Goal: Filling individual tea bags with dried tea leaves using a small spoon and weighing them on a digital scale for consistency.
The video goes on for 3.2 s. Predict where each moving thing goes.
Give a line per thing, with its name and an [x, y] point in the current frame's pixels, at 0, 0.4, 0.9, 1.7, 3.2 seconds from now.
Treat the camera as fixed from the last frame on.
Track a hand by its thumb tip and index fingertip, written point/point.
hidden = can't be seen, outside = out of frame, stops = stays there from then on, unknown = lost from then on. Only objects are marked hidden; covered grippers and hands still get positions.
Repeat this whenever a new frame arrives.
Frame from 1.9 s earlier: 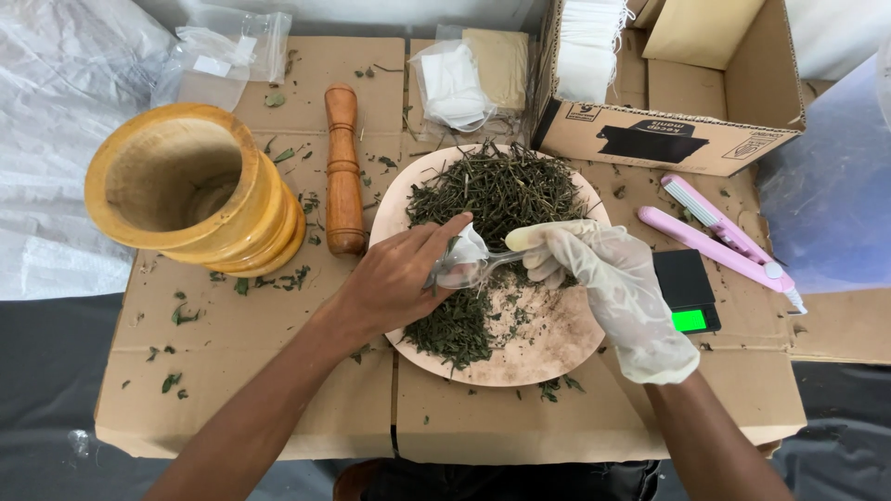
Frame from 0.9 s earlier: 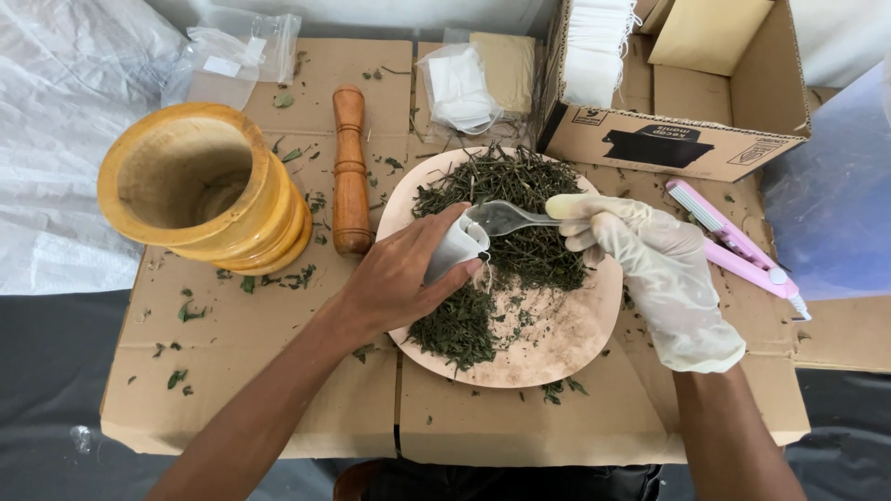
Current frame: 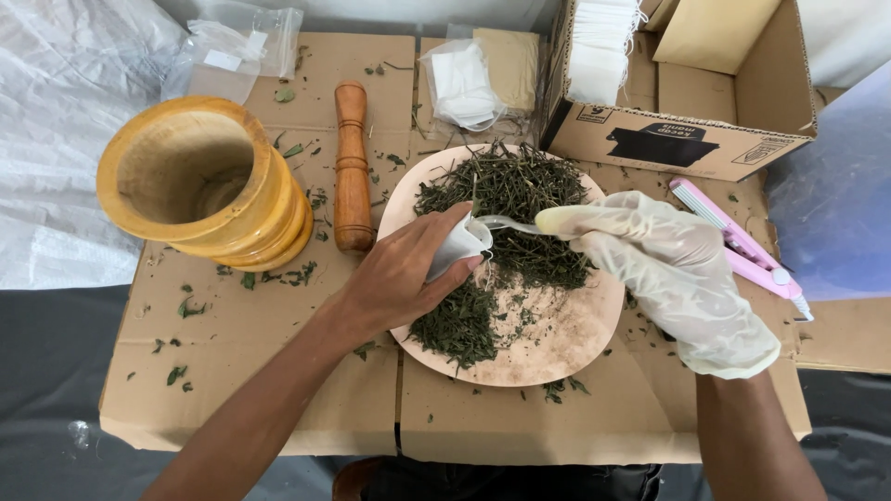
clear plastic spoon: [529, 228] [478, 242] [479, 244] [548, 287] hidden
white drawstring tea bag: [461, 244] [456, 249] [456, 245] [458, 269] [486, 261]
left hand: [474, 262]/[469, 206] [473, 264]/[479, 213] [466, 258]/[474, 215] [442, 232]/[478, 233] [466, 245]/[467, 240]
right hand: [581, 254]/[563, 212] [522, 275]/[503, 246] [530, 281]/[504, 238] [587, 317]/[592, 279] [500, 239]/[501, 211]

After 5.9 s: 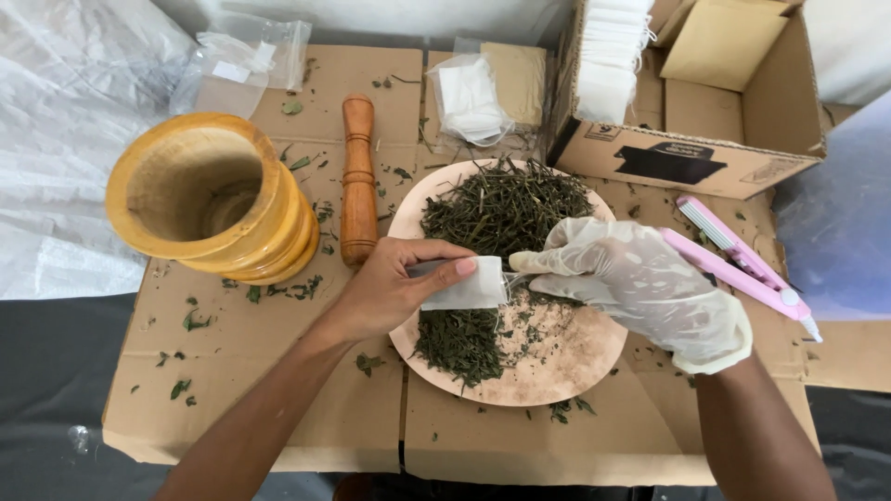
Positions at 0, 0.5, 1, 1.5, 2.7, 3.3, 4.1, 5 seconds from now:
clear plastic spoon: [518, 277] [535, 266] [506, 280] [514, 278] hidden hidden hidden hidden
white drawstring tea bag: [464, 284] [458, 278] [462, 281] [463, 278] [483, 259] [474, 250] [488, 253] [508, 247]
left hand: [468, 265]/[482, 260] [461, 252]/[475, 247] [467, 259]/[482, 254] [468, 258]/[481, 247] [476, 258]/[476, 250] [471, 242]/[472, 250] [483, 257]/[476, 259] [483, 267]/[477, 270]
right hand: [546, 281]/[532, 270] [585, 281]/[546, 250] [538, 275]/[528, 262] [541, 284]/[526, 265] [500, 273]/[504, 251] [469, 284]/[476, 248] [479, 291]/[486, 266] [490, 295]/[490, 268]

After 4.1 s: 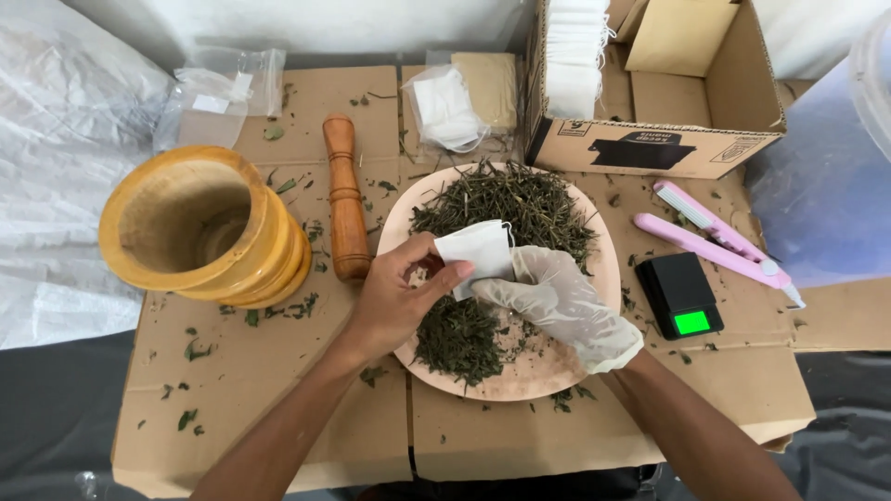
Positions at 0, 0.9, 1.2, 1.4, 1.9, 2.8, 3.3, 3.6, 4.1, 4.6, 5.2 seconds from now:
white drawstring tea bag: [476, 256] [495, 249] [488, 256] [476, 272] [475, 278] [477, 282] [484, 291] [487, 292] [484, 283] [482, 282] [467, 266]
left hand: [471, 260]/[464, 264] [472, 270]/[467, 274] [473, 272]/[463, 275] [458, 254]/[462, 267] [465, 266]/[459, 266] [474, 274]/[465, 275] [474, 271]/[463, 274] [477, 273]/[464, 278] [465, 262]/[460, 276] [472, 270]/[462, 283] [448, 251]/[442, 264]
right hand: [471, 294]/[475, 269] [483, 297]/[480, 271] [487, 298]/[479, 277] [487, 302]/[480, 285] [482, 311]/[479, 299] [473, 304]/[473, 286] [462, 305]/[468, 284] [471, 299]/[469, 288] [475, 303]/[471, 290] [476, 307]/[471, 292] [484, 308]/[478, 291]

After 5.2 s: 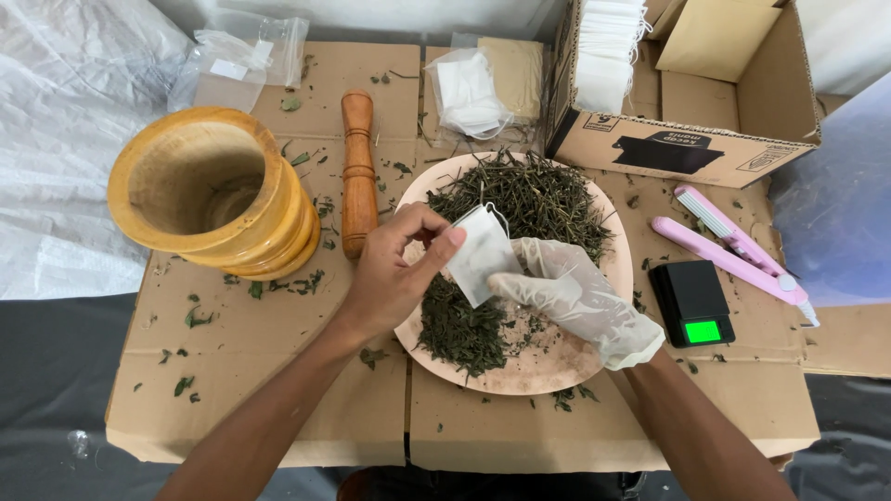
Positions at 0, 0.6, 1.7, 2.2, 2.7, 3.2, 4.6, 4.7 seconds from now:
white drawstring tea bag: [480, 255] [467, 251] [471, 261] [470, 258] [462, 258] [463, 264] [496, 249] [507, 249]
left hand: [464, 237]/[456, 250] [466, 240]/[455, 202] [475, 252]/[462, 196] [468, 242]/[465, 191] [470, 249]/[462, 195] [474, 254]/[462, 195] [479, 263]/[464, 204] [481, 260]/[461, 196]
right hand: [495, 298]/[489, 282] [495, 309]/[488, 289] [485, 293]/[484, 267] [483, 283]/[486, 267] [481, 279]/[481, 264] [485, 281]/[486, 267] [490, 305]/[488, 277] [490, 294]/[486, 269]

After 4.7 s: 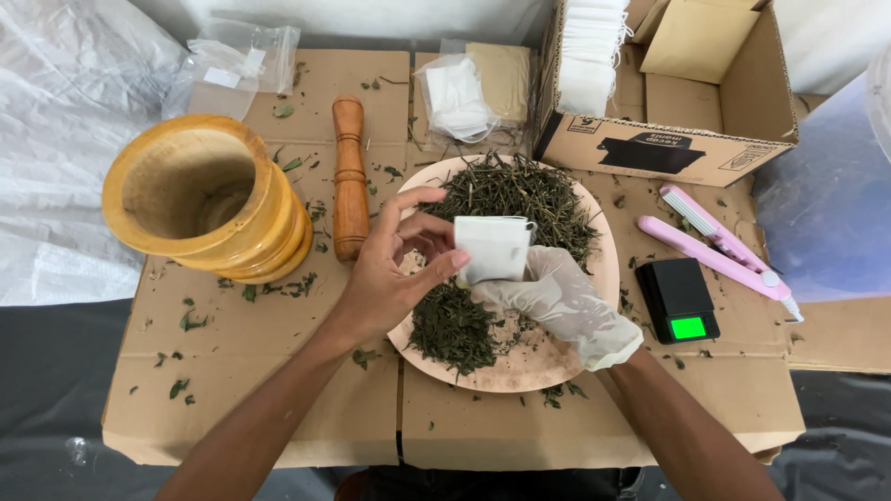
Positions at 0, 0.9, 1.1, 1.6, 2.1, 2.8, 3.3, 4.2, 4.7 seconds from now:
white drawstring tea bag: [491, 250] [498, 237] [496, 240] [487, 231] [495, 261] [481, 270] [487, 258] [486, 252] [666, 253]
left hand: [464, 261]/[445, 199] [468, 269]/[467, 269] [472, 272]/[463, 271] [464, 262]/[460, 258] [471, 283]/[474, 272] [480, 285]/[475, 284] [482, 282]/[466, 280] [480, 284]/[461, 275] [483, 280]/[496, 231]
right hand: [477, 295]/[473, 270] [482, 296]/[469, 257] [482, 288]/[472, 251] [486, 260]/[488, 230] [501, 242]/[508, 222] [502, 250]/[506, 234] [513, 238]/[521, 221] [518, 232]/[521, 216] [717, 234]/[697, 220]

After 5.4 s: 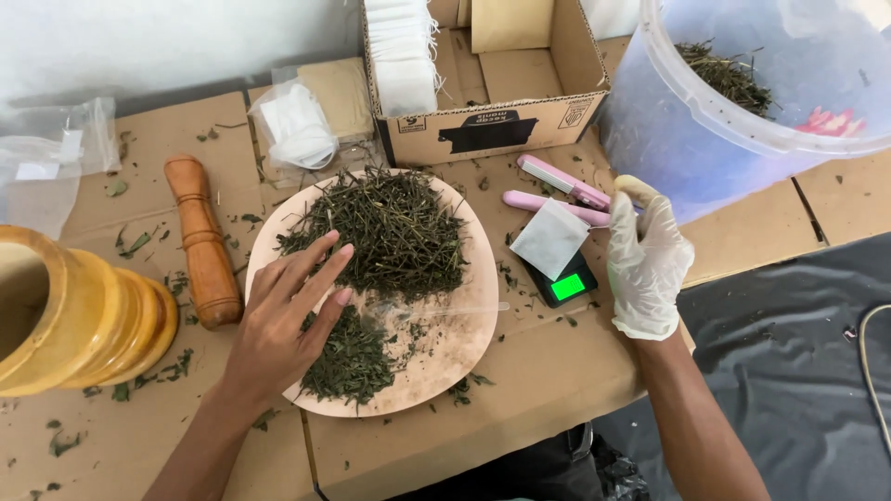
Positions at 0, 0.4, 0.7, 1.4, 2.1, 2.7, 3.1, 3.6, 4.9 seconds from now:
white drawstring tea bag: [550, 239] [550, 239] [550, 239] [449, 24] [405, 70] [399, 85] [400, 85] [393, 80] [386, 85]
clear packet of empty tea bags: [295, 127] [295, 127] [295, 127] [295, 127] [295, 127] [295, 127] [295, 127] [295, 127] [273, 124]
left hand: [345, 297]/[344, 253] [348, 293]/[352, 251] [350, 294]/[352, 253] [374, 112]/[367, 70] [408, 66]/[379, 42] [381, 76]/[369, 60] [377, 87]/[352, 35] [369, 82]/[345, 34] [259, 141]/[284, 131]
right hand: [620, 198]/[623, 184] [591, 209]/[609, 178] [585, 213]/[604, 180] outside [425, 32]/[413, 30] [409, 89]/[407, 55] [418, 74]/[421, 36] [422, 74]/[419, 51] [325, 154]/[325, 149]

